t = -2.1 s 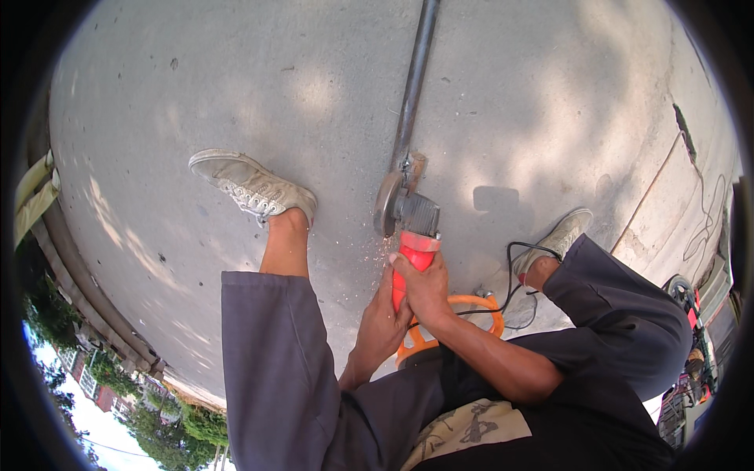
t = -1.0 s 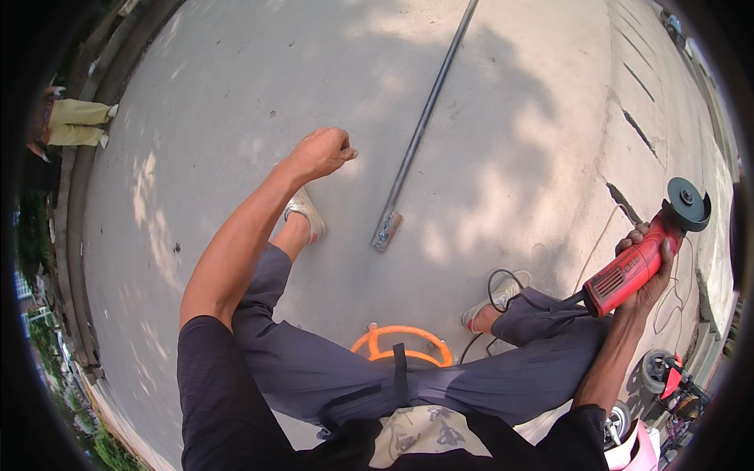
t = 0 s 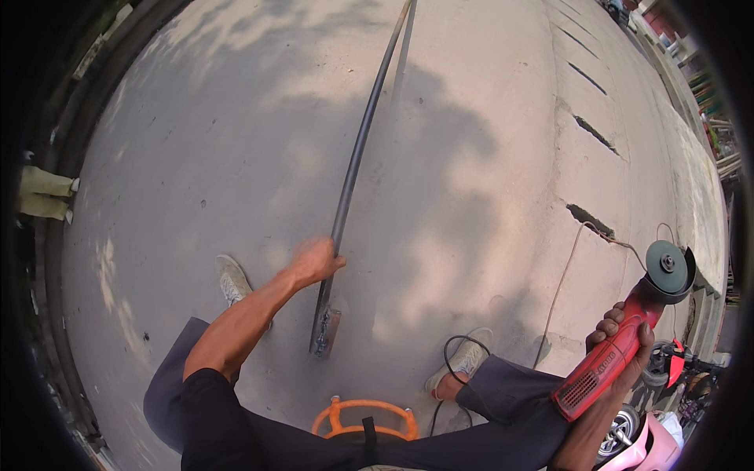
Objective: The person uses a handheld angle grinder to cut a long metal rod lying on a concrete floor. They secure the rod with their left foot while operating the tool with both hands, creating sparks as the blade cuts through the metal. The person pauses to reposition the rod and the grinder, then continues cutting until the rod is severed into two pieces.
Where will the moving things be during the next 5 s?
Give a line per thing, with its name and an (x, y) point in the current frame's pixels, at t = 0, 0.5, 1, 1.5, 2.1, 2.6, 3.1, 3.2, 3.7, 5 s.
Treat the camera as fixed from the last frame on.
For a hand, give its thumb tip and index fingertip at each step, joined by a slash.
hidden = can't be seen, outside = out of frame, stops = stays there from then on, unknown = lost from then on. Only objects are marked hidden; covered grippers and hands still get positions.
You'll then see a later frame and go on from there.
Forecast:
red angle grinder: (624, 338) (632, 328) (636, 325) (646, 332) (647, 353) (641, 335) (633, 332) (635, 334) (647, 339) (634, 333)
long metal rod with welded plate: (356, 165) (342, 237) (353, 226) (359, 226) (355, 267) (331, 283) (331, 283) (331, 283) (371, 245) (334, 230)
left hand: (339, 260)/(323, 259) (319, 226)/(290, 228) (358, 260)/(336, 259) (372, 246)/(357, 246) (370, 238)/(355, 249) (333, 235)/(317, 241) (351, 250)/(324, 267) (366, 259)/(338, 272) (392, 253)/(379, 255) (348, 253)/(319, 256)
right hand: (647, 323)/(624, 303) (653, 310)/(630, 287) (654, 311)/(633, 289) (659, 318)/(639, 296) (661, 320)/(644, 298) (656, 311)/(635, 286) (653, 304)/(630, 285) (653, 303)/(629, 283) (662, 310)/(640, 291) (650, 309)/(628, 291)

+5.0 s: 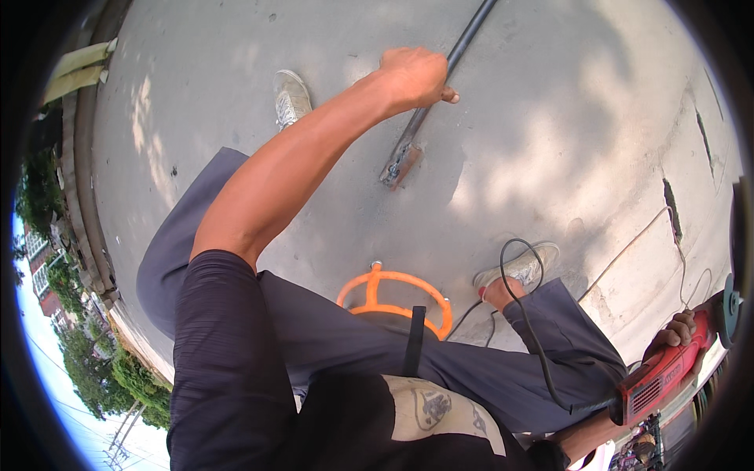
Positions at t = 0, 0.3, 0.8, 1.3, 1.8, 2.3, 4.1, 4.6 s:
red angle grinder: (677, 357) (684, 344) (684, 337) (668, 357) (663, 347) (652, 328) (414, 242) (409, 243)
left hand: (455, 99)/(417, 90) (428, 61)/(377, 53) (265, 227)/(228, 221) (354, 397)/(345, 393) (352, 384)/(357, 381) (117, 346)/(127, 319) (410, 296)/(395, 269) (400, 285)/(389, 265)
right hand: (699, 348)/(694, 313) (703, 341)/(698, 305) (708, 337)/(701, 298) (695, 359)/(686, 312) (695, 345)/(680, 303) (680, 319)/(662, 278) (403, 247)/(400, 254) (398, 242)/(397, 251)

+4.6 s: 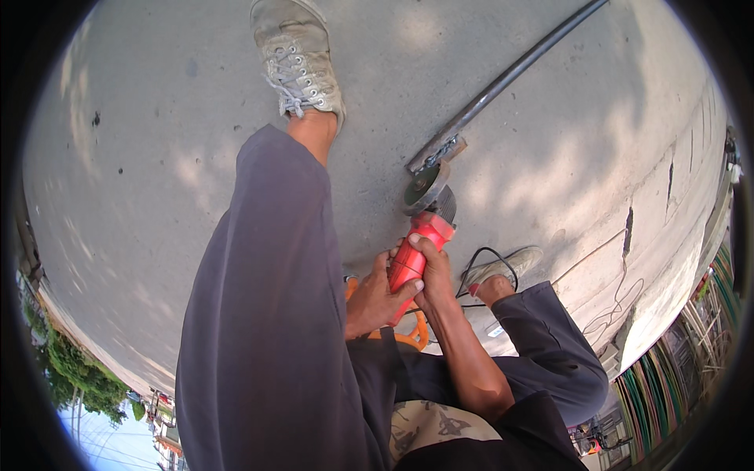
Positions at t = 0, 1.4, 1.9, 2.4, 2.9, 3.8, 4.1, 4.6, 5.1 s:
left hand: (421, 283)/(393, 252) (410, 275)/(385, 248) (410, 273)/(383, 247) (411, 272)/(388, 246) (409, 275)/(382, 248) (414, 271)/(390, 247) (408, 275)/(383, 248) (408, 274)/(383, 248) (404, 261)/(380, 241)

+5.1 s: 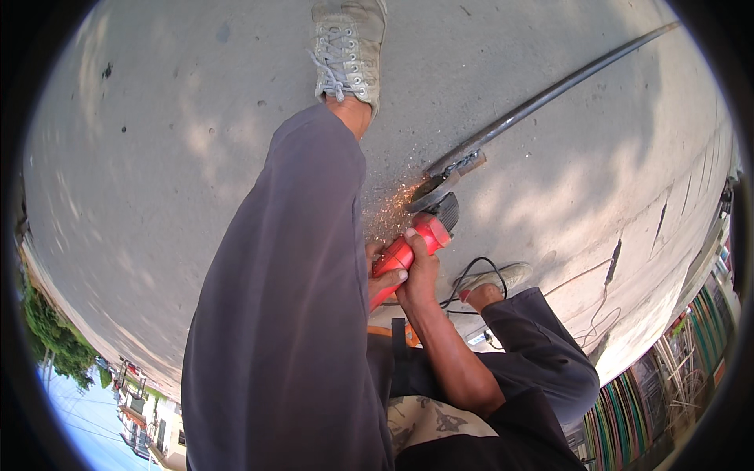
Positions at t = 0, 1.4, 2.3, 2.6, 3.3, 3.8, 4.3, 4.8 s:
red angle grinder: (419, 237) (424, 237) (423, 236) (437, 229) (432, 232) (424, 235) stops
left hand: (410, 260)/(385, 237) (409, 274)/(382, 245) (409, 271)/(383, 247) (419, 263)/(394, 242) (416, 269)/(390, 245) (410, 271)/(386, 247) (400, 274)/(379, 247) (399, 272)/(384, 247)
right hand: (412, 232)/(407, 235) (415, 231)/(408, 235) (415, 230)/(409, 234) (429, 223)/(419, 228) (423, 227)/(416, 230) (414, 231)/(410, 235) stops

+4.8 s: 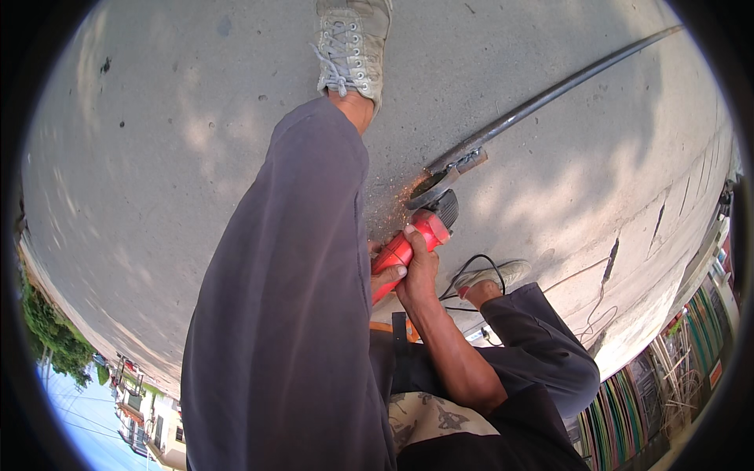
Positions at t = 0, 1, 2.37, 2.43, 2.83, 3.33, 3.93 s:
red angle grinder: (418, 234) (419, 234) (424, 231) (428, 231) (421, 232) (418, 233) (436, 229)
left hand: (397, 268)/(381, 243) (400, 268)/(377, 243) (392, 261)/(379, 246) (396, 261)/(382, 245) (403, 266)/(379, 237) (407, 268)/(381, 237) (413, 263)/(386, 235)

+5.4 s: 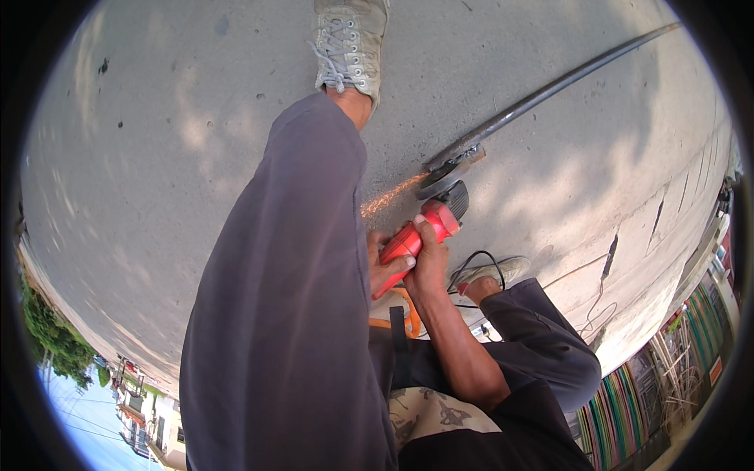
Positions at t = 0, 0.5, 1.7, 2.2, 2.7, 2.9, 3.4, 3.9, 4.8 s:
red angle grinder: (429, 225) (413, 226) (410, 228) (419, 224) (418, 225) (414, 226) (409, 229) (415, 228) (418, 224)
left hand: (403, 261)/(373, 241) (399, 264)/(371, 242) (393, 263)/(369, 242) (394, 257)/(376, 237) (394, 260)/(357, 230) (398, 263)/(360, 232) (399, 267)/(371, 239) stops

